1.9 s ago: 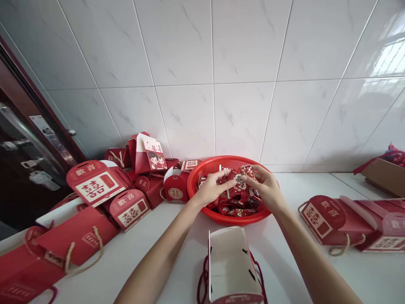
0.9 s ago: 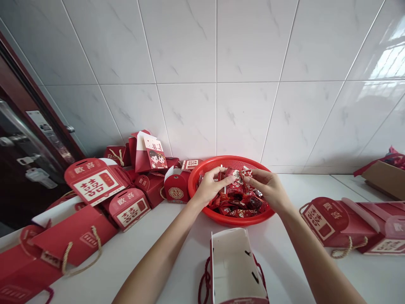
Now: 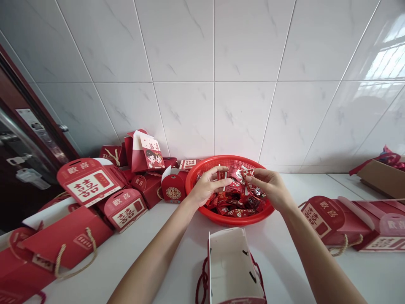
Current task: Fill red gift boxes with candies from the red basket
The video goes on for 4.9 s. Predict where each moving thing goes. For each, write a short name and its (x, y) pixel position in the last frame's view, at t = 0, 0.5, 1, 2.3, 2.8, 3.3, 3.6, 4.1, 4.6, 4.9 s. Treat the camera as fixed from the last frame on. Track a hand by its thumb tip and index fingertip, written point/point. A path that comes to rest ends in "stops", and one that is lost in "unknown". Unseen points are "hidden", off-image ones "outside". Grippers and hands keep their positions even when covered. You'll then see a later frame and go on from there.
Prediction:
dark red candy packet with white label: (237, 176) (237, 176) (236, 175) (254, 165) (249, 168) (245, 171) (236, 174) (231, 167) (234, 168) (225, 176)
red candy packet with black character: hidden hidden hidden (228, 175) (226, 181) (222, 183) hidden hidden hidden hidden
red candy packet with double-happiness emblem: (249, 174) (248, 173) (248, 173) (269, 170) (264, 172) (261, 174) (252, 176) (248, 177) stops
left hand: (235, 182)/(229, 171) (234, 177)/(230, 170) (231, 178)/(227, 169) (228, 178)/(225, 167) (224, 175)/(225, 166) (220, 175)/(228, 178) unknown
right hand: (244, 177)/(245, 181) (245, 176)/(243, 178) (246, 176)/(243, 175) (265, 165)/(264, 163) (258, 168)/(258, 167) (255, 170)/(256, 170) (246, 176)/(245, 174) (244, 176)/(245, 176) (239, 176)/(237, 174) (236, 183)/(225, 186)

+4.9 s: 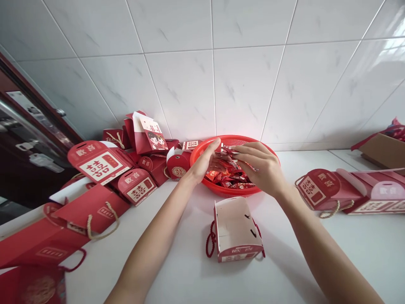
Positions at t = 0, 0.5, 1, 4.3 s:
red gift box with white lining and red cord handles: (237, 231) (237, 231) (237, 231) (239, 241)
dark red candy packet with white label: (227, 153) (227, 153) (228, 155) (205, 205)
left hand: (220, 137)/(229, 159) (228, 145)/(227, 153) (238, 153)/(222, 165) (216, 209)/(201, 210)
right hand: (238, 158)/(227, 161) (246, 148)/(246, 150) (234, 161)/(245, 156) unknown

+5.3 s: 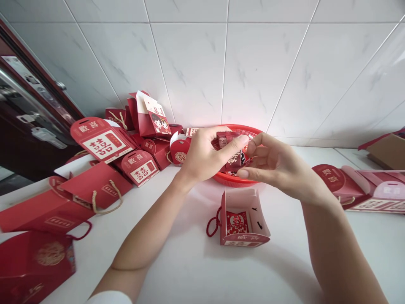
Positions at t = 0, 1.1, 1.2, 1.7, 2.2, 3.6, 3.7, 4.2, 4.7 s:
red gift box with white lining and red cord handles: (243, 220) (243, 220) (243, 220) (243, 220) (239, 228) stops
dark red candy packet with white label: (228, 142) (230, 152) (221, 155) (226, 184) (223, 192) (220, 190) (220, 189) (236, 160) (245, 152)
red candy packet with black character: (235, 160) (245, 174) (246, 177) (241, 211) (238, 215) stops
left hand: (251, 138)/(241, 152) (249, 162)/(241, 168) (242, 161)/(234, 168) (224, 198)/(231, 202) (215, 207)/(226, 209) (214, 208)/(224, 206) (218, 206)/(228, 201) (250, 132)/(259, 141) (245, 128)/(260, 139)
right hand: (234, 172)/(252, 158) (246, 184)/(258, 181) (248, 185)/(263, 180) (253, 210)/(237, 208) (259, 214)/(246, 223) unknown

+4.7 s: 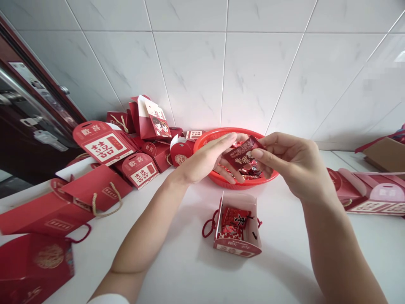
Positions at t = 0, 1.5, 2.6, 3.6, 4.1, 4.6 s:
dark red candy packet with white label: (244, 155) (243, 155) (245, 151) (235, 228) (232, 227) (232, 227)
left hand: (244, 132)/(258, 142) (252, 166)/(254, 146) (253, 164)/(253, 138) (214, 210)/(229, 217) unknown
right hand: (249, 150)/(256, 154) (256, 160)/(256, 157) (259, 152)/(265, 161) (249, 221)/(242, 231) (243, 227)/(246, 240) (244, 224)/(240, 233)

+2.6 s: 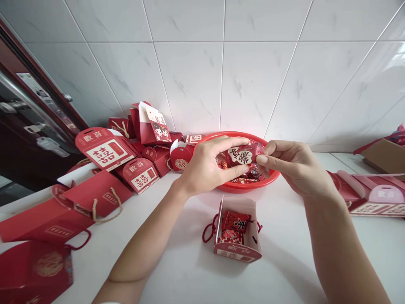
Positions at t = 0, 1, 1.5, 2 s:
dark red candy packet with white label: (243, 155) (235, 233) (232, 231) (232, 232)
left hand: (251, 168)/(250, 143) (214, 215)/(229, 221) unknown
right hand: (256, 157)/(263, 166) (249, 225)/(242, 236) (242, 232)/(246, 244) (244, 228)/(240, 238)

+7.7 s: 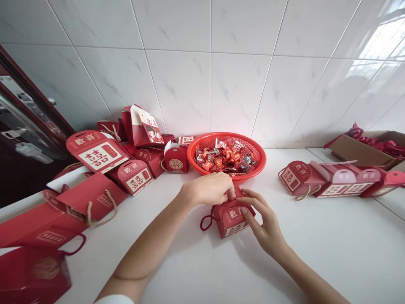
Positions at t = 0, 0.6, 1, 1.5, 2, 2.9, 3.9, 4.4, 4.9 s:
red gift box with white lining and red cord handles: (232, 215) (234, 216) (236, 218) (278, 187) (301, 181) stops
dark red hexagonal gift box with gold emblem: (35, 275) (35, 275) (35, 275) (35, 275) (35, 275) (35, 275) (35, 275) outside (173, 208)
left hand: (223, 197)/(226, 209) (231, 202)/(229, 207) (240, 211)/(234, 208) (244, 200)/(245, 185) (231, 184)/(233, 171) (223, 178)/(228, 167) unknown
right hand: (244, 207)/(236, 202) (248, 206)/(246, 198) (228, 232)/(237, 204) (271, 187)/(280, 176) (263, 186)/(260, 181) (264, 183)/(269, 175) (255, 187)/(252, 185) (255, 188)/(251, 186) (259, 185)/(254, 182)

